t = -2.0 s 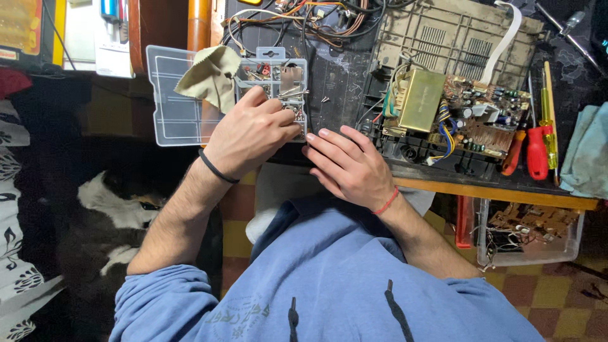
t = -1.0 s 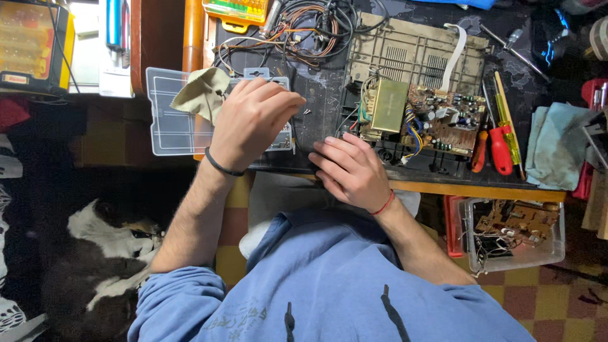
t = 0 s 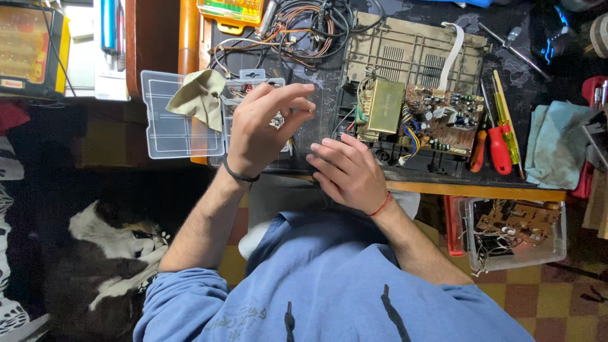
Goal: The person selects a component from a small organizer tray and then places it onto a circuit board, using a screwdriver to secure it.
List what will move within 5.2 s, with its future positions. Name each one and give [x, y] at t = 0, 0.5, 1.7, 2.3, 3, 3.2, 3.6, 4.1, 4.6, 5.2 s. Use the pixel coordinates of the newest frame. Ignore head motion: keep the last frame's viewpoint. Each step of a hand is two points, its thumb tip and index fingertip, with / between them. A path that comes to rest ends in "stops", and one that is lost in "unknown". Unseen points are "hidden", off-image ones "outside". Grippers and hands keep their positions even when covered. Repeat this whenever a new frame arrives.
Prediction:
small silver screw: [313, 111] hidden [300, 110] stops
left hand: [312, 110]/[314, 88] [306, 104]/[305, 102] [264, 109]/[259, 101] [264, 157]/[254, 144] [263, 157]/[253, 132] [262, 158]/[248, 132] [260, 174]/[255, 145] [267, 169]/[260, 141] [259, 167]/[250, 132] [282, 158]/[275, 141]
right hand: [311, 171]/[308, 158] [314, 171]/[307, 158] [315, 170]/[308, 155] [290, 168]/[282, 150] stops

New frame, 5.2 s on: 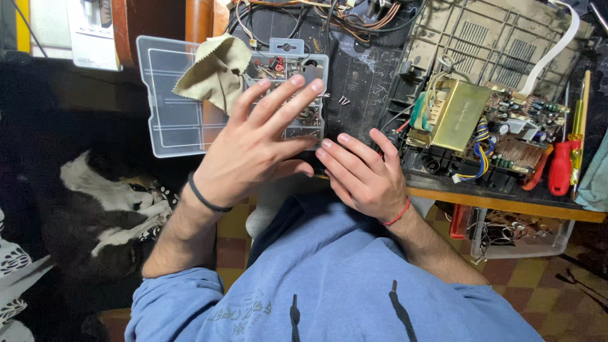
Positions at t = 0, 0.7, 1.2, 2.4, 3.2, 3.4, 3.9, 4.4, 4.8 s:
left hand: [321, 169]/[311, 143] [307, 174]/[306, 144] [321, 180]/[317, 141] [313, 181]/[313, 142] [324, 131]/[319, 130] [317, 124]/[321, 124] [346, 120]/[336, 127] [359, 106]/[347, 114] [332, 85]/[327, 85]
right hand: [327, 170]/[319, 152] [329, 170]/[319, 152] [329, 171]/[319, 152] [330, 170]/[320, 153] [330, 170]/[320, 153] [331, 170]/[320, 153] [339, 177]/[325, 163] [352, 182]/[340, 164] [351, 178]/[341, 163]

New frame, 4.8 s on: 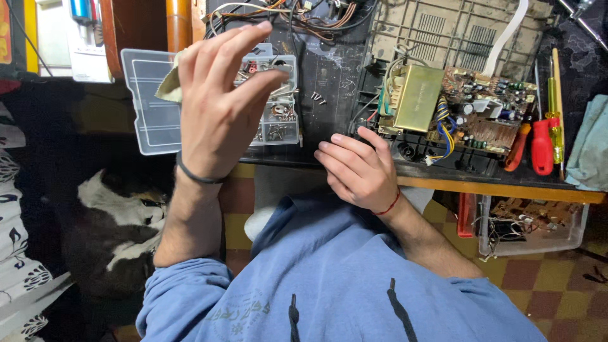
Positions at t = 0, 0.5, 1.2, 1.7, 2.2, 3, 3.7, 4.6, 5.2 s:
tiny metal screw: hidden hidden hidden hidden hidden hidden hidden [522, 117] [495, 113]
left hand: [287, 75]/[283, 76] [264, 137]/[258, 129] [270, 137]/[280, 128] [291, 129]/[279, 137] [286, 123]/[276, 130] [290, 125]/[278, 133] [284, 128]/[279, 133] [522, 120]/[526, 106] [493, 116]/[496, 105]
right hand: [327, 167]/[316, 153] [307, 163]/[296, 148] [305, 161]/[294, 145] [305, 158]/[294, 146] [306, 157]/[295, 146] [305, 158]/[296, 147] [307, 163]/[300, 151] [515, 176]/[517, 159] [502, 166]/[504, 150]

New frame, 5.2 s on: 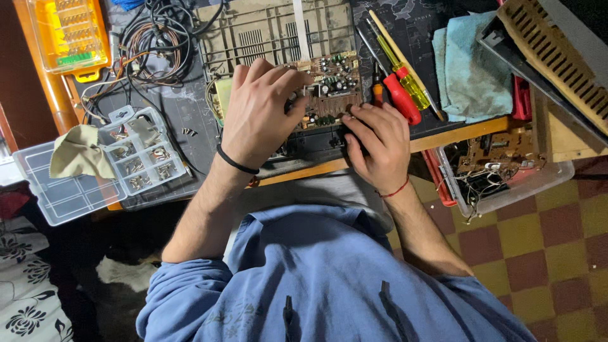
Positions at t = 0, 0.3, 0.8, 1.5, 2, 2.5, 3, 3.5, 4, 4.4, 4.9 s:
tiny metal screw: [310, 92] [311, 89] [313, 84] [316, 77] [315, 76] [314, 77] hidden hidden hidden hidden hidden
left hand: [308, 95]/[307, 85] [307, 93]/[314, 79] [320, 97]/[318, 81] [312, 74]/[304, 88] [307, 76]/[304, 91] [309, 74]/[302, 89] [309, 83]/[305, 85] [308, 90]/[309, 84] [306, 88]/[306, 82] stops

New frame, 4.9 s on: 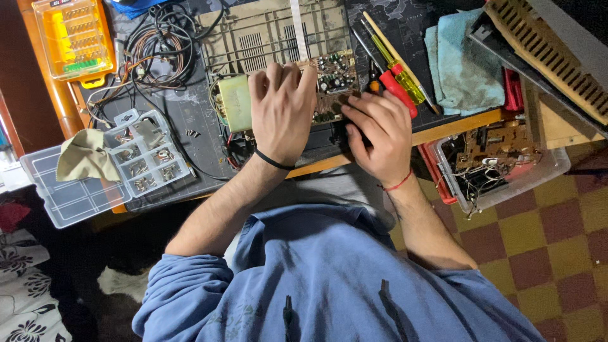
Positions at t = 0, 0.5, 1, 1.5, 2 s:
brown circuit board: [318, 90] [318, 90] [311, 90] [319, 68] [317, 67]
left hand: [304, 83]/[306, 82] [252, 100]/[248, 83] [285, 145]/[272, 102] [272, 131]/[262, 101] [275, 133]/[248, 93]
right hand: [349, 123]/[343, 109] [339, 116]/[345, 88] [340, 114]/[342, 106] [357, 83]/[357, 74] [356, 84]/[355, 74]

